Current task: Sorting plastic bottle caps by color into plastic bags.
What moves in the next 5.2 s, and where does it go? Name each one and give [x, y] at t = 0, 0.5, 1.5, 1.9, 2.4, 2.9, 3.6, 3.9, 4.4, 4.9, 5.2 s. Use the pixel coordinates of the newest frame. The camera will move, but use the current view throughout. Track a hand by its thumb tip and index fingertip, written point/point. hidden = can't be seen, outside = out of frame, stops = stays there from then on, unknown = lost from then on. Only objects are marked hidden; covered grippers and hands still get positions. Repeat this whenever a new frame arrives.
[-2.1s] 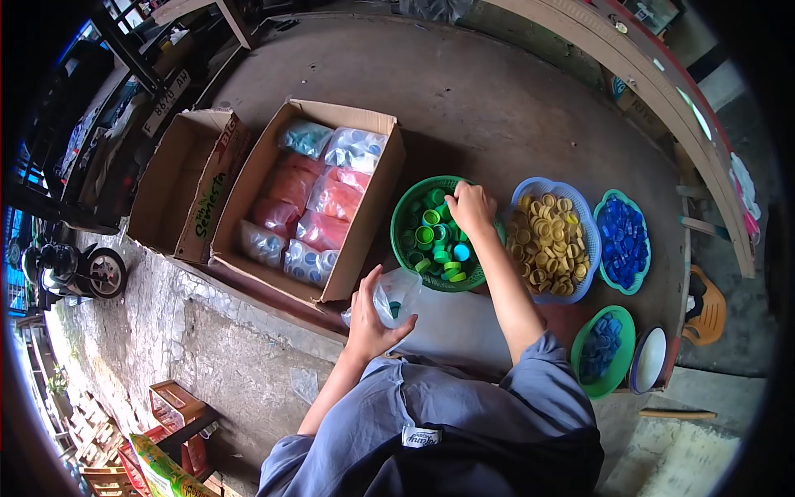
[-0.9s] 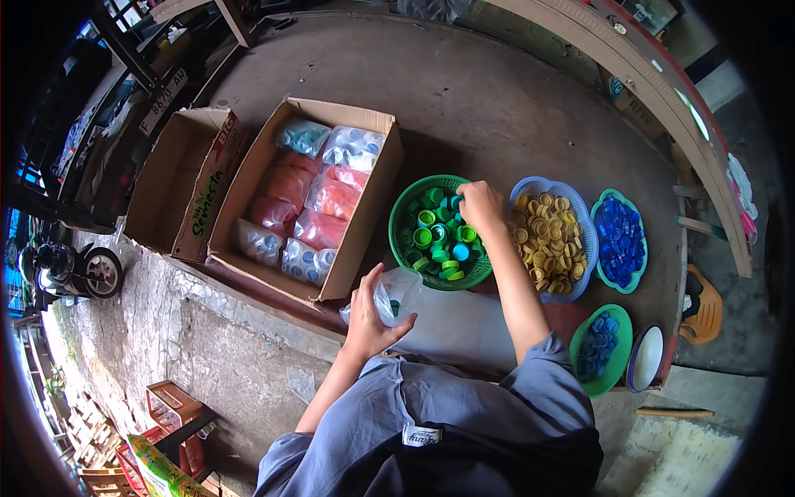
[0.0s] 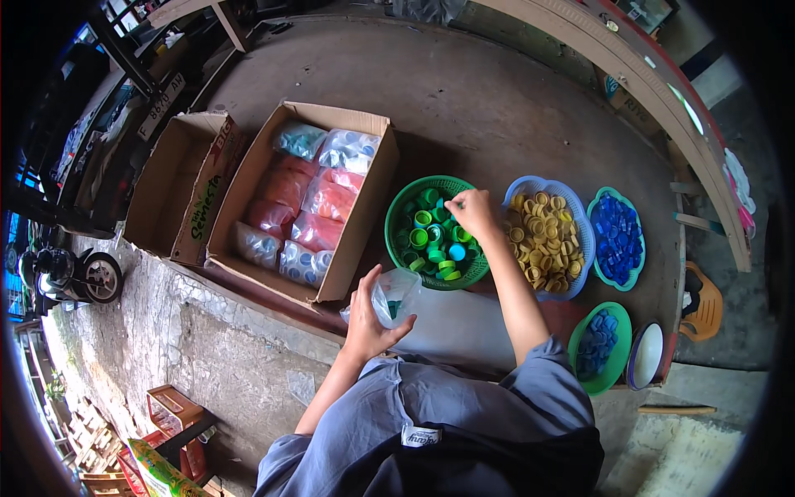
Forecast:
teal bottle cap: [456, 252] [456, 252] [433, 263] hidden hidden hidden hidden hidden hidden hidden hidden
left hand: [411, 317]/[376, 265] [410, 311]/[374, 257] [405, 325]/[376, 269] [406, 331]/[375, 279] [407, 332]/[379, 280] [407, 322]/[373, 270] [411, 321]/[378, 268] [404, 328]/[369, 280] stops
right hand: [446, 198]/[453, 204] [451, 206]/[446, 211] [438, 261]/[440, 250] [447, 248]/[447, 241] [458, 216]/[455, 209] [446, 241]/[446, 217] [417, 295]/[411, 270] [431, 270]/[433, 267] [447, 254]/[441, 261] [438, 239]/[438, 230] [436, 251]/[436, 238]

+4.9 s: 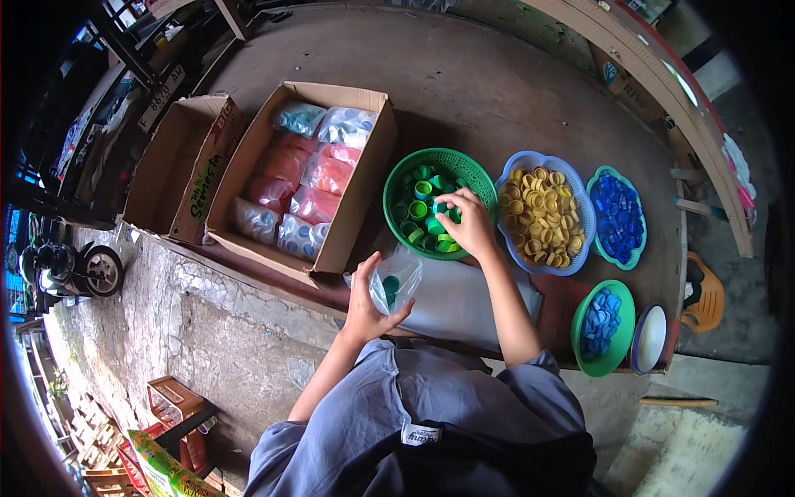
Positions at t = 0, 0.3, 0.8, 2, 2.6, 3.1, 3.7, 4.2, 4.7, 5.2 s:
teal bottle cap: hidden hidden hidden hidden [455, 204] [441, 182] hidden hidden hidden hidden
left hand: [407, 300]/[374, 250] [404, 302]/[369, 253] [406, 297]/[372, 247] [405, 294]/[368, 246] [402, 285]/[367, 237] stops
right hand: [437, 211]/[438, 203] [436, 225]/[436, 213] [430, 232]/[433, 213] [452, 195]/[454, 180] [449, 205]/[450, 195] [445, 183]/[449, 177] [448, 189]/[451, 176] [448, 200]/[448, 182] [443, 186]/[443, 181] [441, 194]/[435, 198]

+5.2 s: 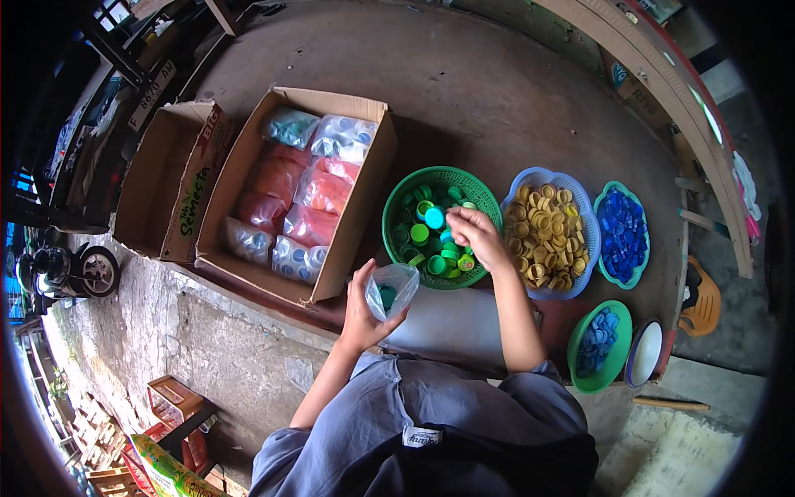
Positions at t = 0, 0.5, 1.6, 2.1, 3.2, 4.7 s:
right hand: [445, 217]/[439, 220] [452, 201]/[451, 198] [449, 217]/[442, 218] [410, 201]/[420, 196] [442, 219]/[439, 205] [436, 202]/[434, 192]

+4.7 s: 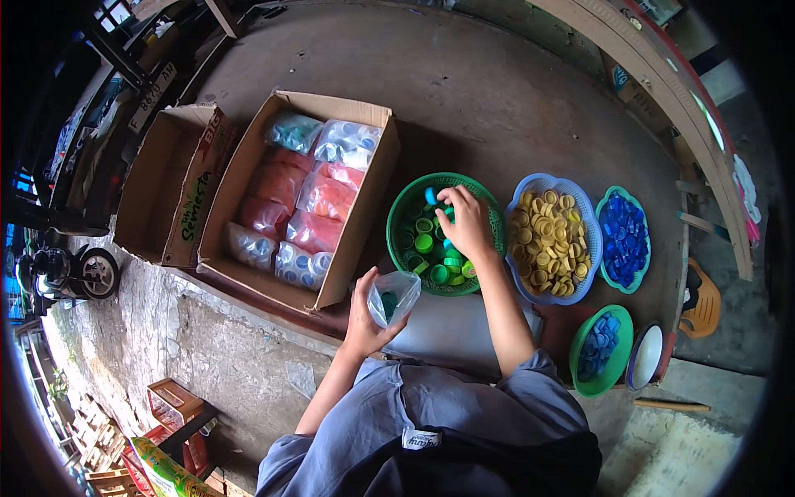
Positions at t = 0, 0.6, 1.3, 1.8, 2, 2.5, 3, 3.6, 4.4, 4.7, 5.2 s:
right hand: [439, 208]/[437, 197] [429, 219]/[436, 209] [436, 247]/[442, 240] [428, 230]/[430, 217] [429, 235]/[432, 223] [411, 277]/[414, 256] [436, 218]/[440, 198] [450, 204]/[449, 201] [396, 307]/[405, 281] [430, 217]/[434, 210] [440, 224]/[442, 223]

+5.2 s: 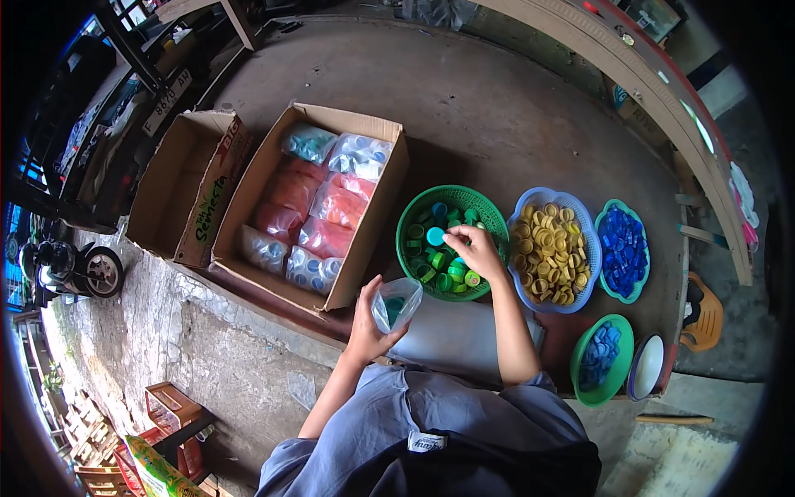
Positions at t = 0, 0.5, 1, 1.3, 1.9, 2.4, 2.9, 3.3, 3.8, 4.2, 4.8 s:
right hand: [444, 235]/[446, 235] [426, 241]/[429, 241] [418, 234]/[423, 213] [427, 230]/[433, 207] [452, 252]/[449, 232] [441, 234]/[442, 230] [434, 229]/[439, 229] [440, 214]/[440, 213] [438, 220]/[439, 213] [458, 230]/[455, 231] [439, 223]/[444, 224]

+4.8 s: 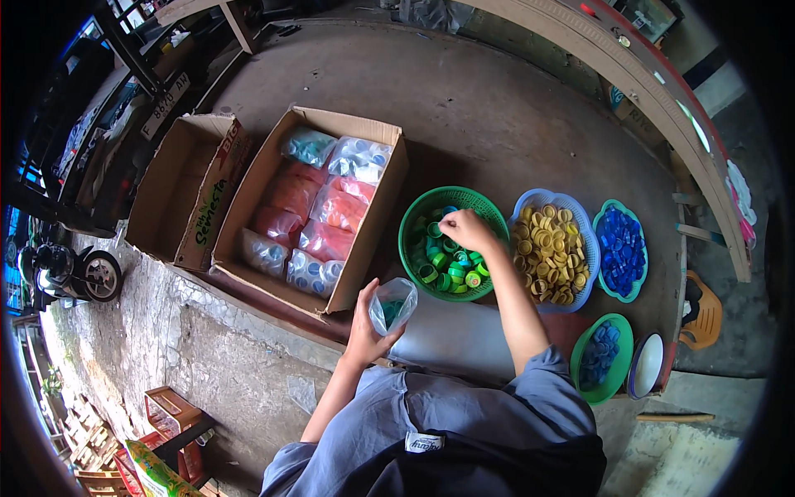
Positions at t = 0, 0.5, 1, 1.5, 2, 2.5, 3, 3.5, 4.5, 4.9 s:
clear plastic bag: [393, 307] [395, 304] [396, 305] [394, 307] [401, 325] [429, 311] [411, 331] [423, 341] [405, 321] [396, 329]
teal bottle cap: hidden hidden [433, 230] [438, 301] hidden hidden hidden hidden hidden hidden
left hand: [403, 323]/[375, 278] [405, 322]/[378, 276] [404, 319]/[378, 273] [409, 325]/[371, 272] [425, 368]/[346, 281] [425, 336]/[418, 291] [413, 323]/[394, 274] [423, 346]/[404, 297] [386, 325]/[379, 307] [389, 323]/[389, 309]
right hand: [438, 225]/[443, 226] [429, 240]/[436, 227] [426, 232]/[436, 218] [435, 315]/[457, 295] [426, 321]/[422, 315] [467, 284]/[450, 283] [443, 304]/[433, 302] [457, 316]/[450, 311] [486, 289]/[497, 270] [436, 335]/[436, 315]

